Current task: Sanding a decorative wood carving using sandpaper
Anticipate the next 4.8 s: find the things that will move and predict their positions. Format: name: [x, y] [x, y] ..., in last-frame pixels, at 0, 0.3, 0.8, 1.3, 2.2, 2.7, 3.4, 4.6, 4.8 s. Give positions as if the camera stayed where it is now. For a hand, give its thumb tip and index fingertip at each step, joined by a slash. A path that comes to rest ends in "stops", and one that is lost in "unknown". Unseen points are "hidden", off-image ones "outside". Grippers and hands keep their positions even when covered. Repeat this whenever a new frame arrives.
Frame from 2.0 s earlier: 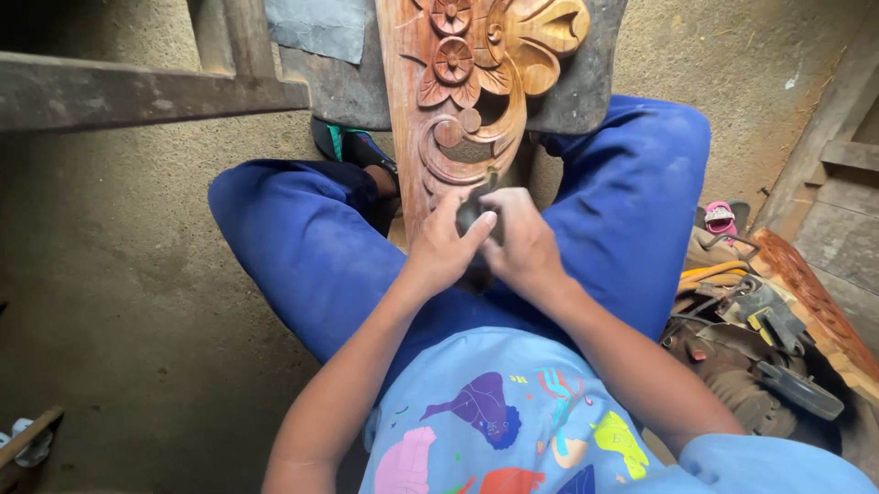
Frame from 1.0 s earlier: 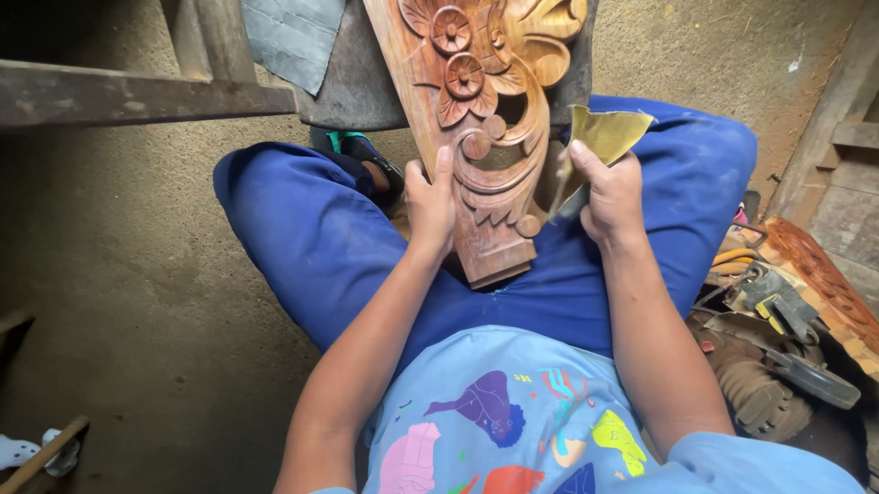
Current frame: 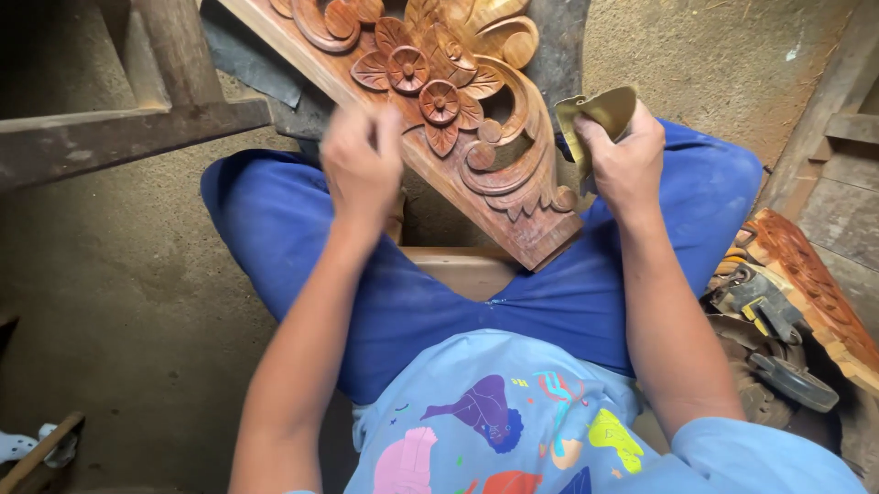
folded yellow and grey sandpaper: [593, 123] [524, 110] [528, 115] [527, 120] [517, 143] [540, 141] [483, 207] [469, 223] [466, 223]
left hand: [391, 108]/[389, 129] outside outside outside outside [368, 2]/outside [477, 184]/[470, 162] [468, 210]/[478, 201] [484, 231]/[469, 202]
right hand: [572, 123]/[586, 115] [515, 105]/[533, 102] [526, 98]/[543, 112] [518, 106]/[535, 116] [502, 147]/[529, 138] [530, 138]/[545, 118] [466, 206]/[481, 191] [486, 221]/[492, 195] [489, 216]/[490, 209]

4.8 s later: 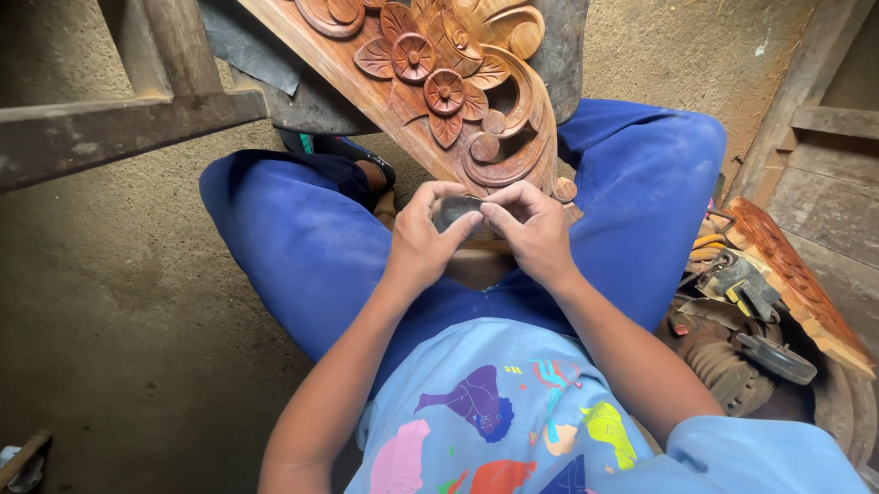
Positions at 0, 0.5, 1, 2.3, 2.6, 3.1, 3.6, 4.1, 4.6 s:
carved floral wooden panel: [446, 88] [447, 81] [447, 72] [438, 80] [438, 80] [441, 65] [450, 68] stops
folded yellow and grey sandpaper: [463, 214] [409, 141] [406, 120] [417, 205] [434, 189] [417, 114] [409, 96] [412, 90] [450, 134]
left hand: [482, 221]/[466, 192] [462, 112]/[458, 117] [482, 121]/[478, 116] [409, 165]/[409, 147] [435, 178]/[428, 169] outside outside outside outside
right hand: [485, 206]/[485, 199] [536, 95]/[544, 84] [528, 89]/[535, 85] [465, 148]/[491, 120] [439, 217]/[431, 151] [431, 132]/[414, 92] [420, 115]/[407, 63] [420, 106]/[412, 64] [453, 146]/[441, 109]

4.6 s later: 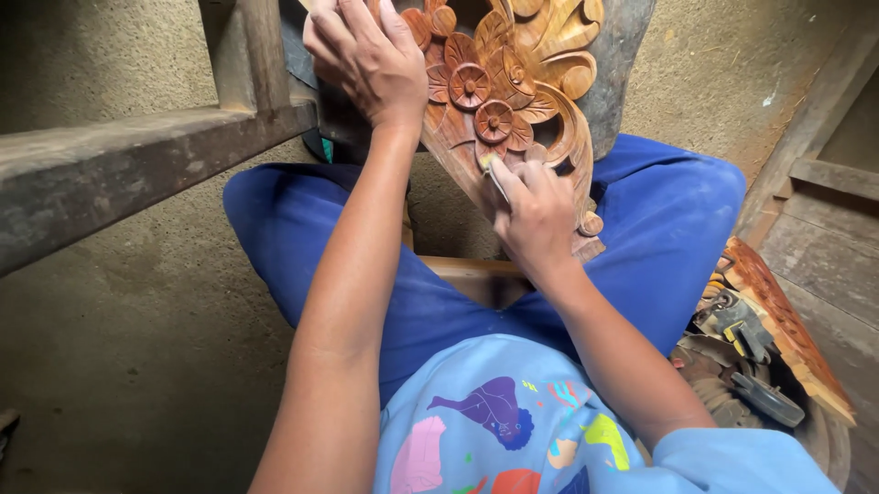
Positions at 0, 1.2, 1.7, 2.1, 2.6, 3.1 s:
folded yellow and grey sandpaper: [497, 181] [431, 172] [474, 167] [480, 170] [506, 175] [517, 166]
left hand: [386, 3]/outside [387, 10]/[362, 4] [385, 21]/[360, 11] [389, 17]/[366, 16] [387, 19]/[369, 15] [392, 12]/outside
right hand: [498, 192]/[492, 157] [447, 173]/[430, 137] [460, 172]/[464, 143] [473, 184]/[476, 145] [506, 172]/[498, 152] [523, 150]/[513, 140]

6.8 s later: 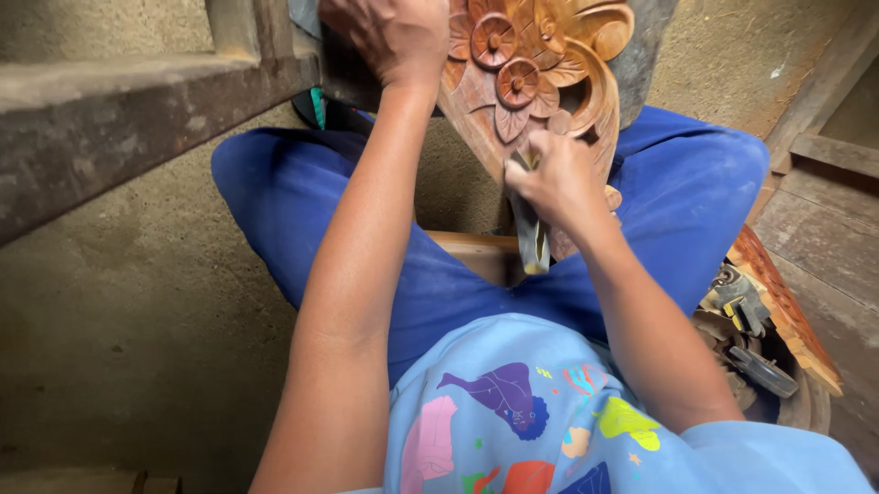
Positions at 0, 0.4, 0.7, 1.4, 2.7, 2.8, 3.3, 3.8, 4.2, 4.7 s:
folded yellow and grey sandpaper: [529, 213] [572, 161] [575, 127] [561, 135] [548, 150] [557, 168] [557, 115] [547, 106] [613, 142] [615, 49]
right hand: [517, 159]/[537, 170] [558, 130]/[566, 127] [555, 109]/[569, 110] [561, 90]/[569, 85] [546, 98]/[557, 103] [550, 115]/[555, 112] [552, 120]/[564, 108] [546, 120]/[555, 104] [593, 99]/[589, 91] [597, 40]/[589, 42]

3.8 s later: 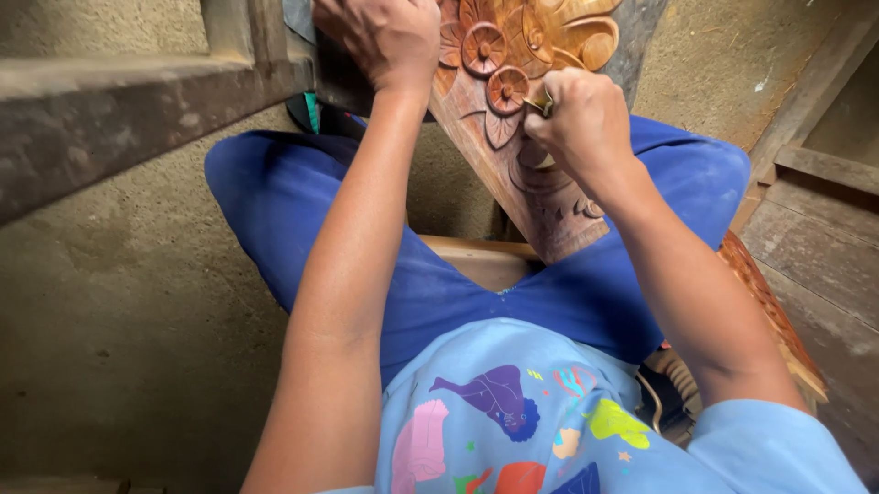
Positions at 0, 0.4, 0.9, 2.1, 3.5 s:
folded yellow and grey sandpaper: [541, 107] [607, 142] [608, 50] [631, 20] [616, 78]
right hand: [541, 121]/[549, 105] [587, 100]/[583, 92] [590, 42]/[582, 43] [577, 46]/[562, 43] [591, 67]/[578, 51]

